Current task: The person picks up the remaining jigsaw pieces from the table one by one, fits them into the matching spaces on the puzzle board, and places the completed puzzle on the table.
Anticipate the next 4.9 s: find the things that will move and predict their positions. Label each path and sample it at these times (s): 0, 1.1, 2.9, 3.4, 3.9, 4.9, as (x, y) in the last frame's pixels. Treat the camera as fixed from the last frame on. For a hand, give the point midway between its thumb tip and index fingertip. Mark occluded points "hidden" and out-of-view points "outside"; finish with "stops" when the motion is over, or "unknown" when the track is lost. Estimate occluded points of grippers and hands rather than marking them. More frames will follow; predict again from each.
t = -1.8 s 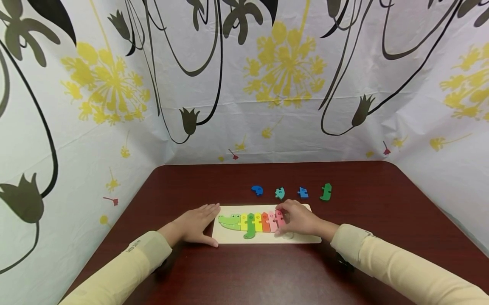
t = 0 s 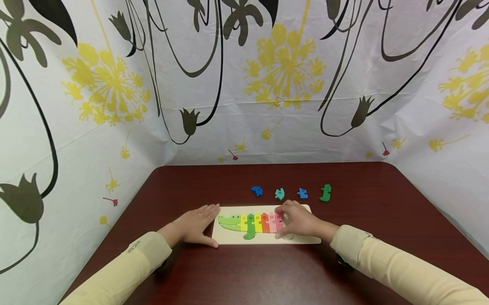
right hand: (278, 224) (295, 204) (331, 191) stops

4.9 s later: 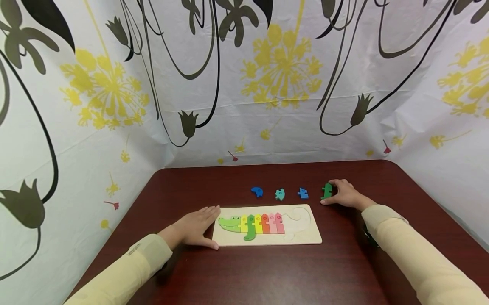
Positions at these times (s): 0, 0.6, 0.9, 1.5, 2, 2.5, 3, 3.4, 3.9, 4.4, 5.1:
dark green jigsaw piece: (327, 191) (326, 191) (326, 192) (324, 194) (321, 196) (316, 198) (310, 202) (306, 206) (300, 212) (296, 215) (290, 222)
right hand: (330, 192) (329, 191) (328, 192) (325, 194) (323, 195) (317, 199) (311, 203) (308, 205) (302, 212) (297, 215) (291, 222)

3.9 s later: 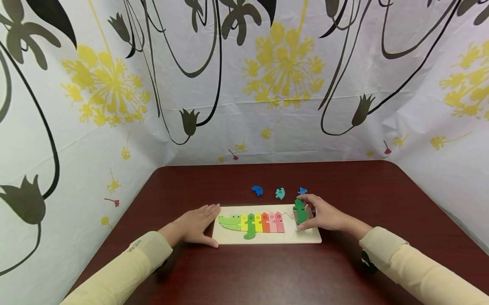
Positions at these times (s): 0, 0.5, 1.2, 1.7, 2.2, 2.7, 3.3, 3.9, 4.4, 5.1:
dark green jigsaw piece: (300, 212) (296, 215) (290, 221) (288, 223) stops
right hand: (302, 211) (298, 215) (291, 221) stops

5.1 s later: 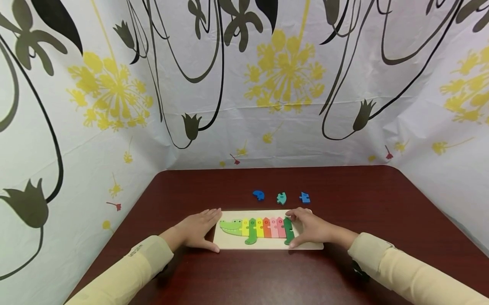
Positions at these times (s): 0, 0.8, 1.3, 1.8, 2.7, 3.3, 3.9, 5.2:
right hand: (291, 229) (302, 211) (311, 198) stops

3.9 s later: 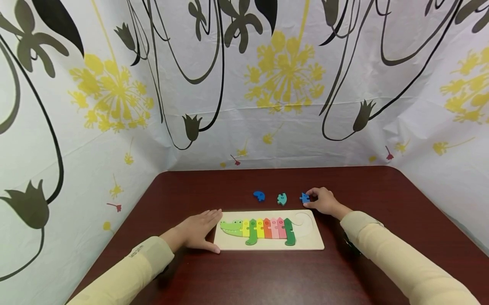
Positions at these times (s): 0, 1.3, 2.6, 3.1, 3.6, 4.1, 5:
blue squarish jigsaw piece: (305, 198) (306, 195) (306, 204) (303, 211) (300, 217) (298, 223) (298, 226)
right hand: (310, 200) (311, 196) (310, 205) (307, 213) (304, 219) (302, 226) (302, 229)

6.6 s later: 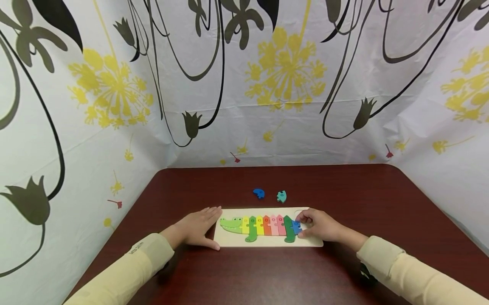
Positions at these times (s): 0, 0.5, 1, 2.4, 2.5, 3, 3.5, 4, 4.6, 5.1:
right hand: (301, 229) (301, 227) (302, 221) (293, 195) (292, 194) (290, 194) (287, 195) stops

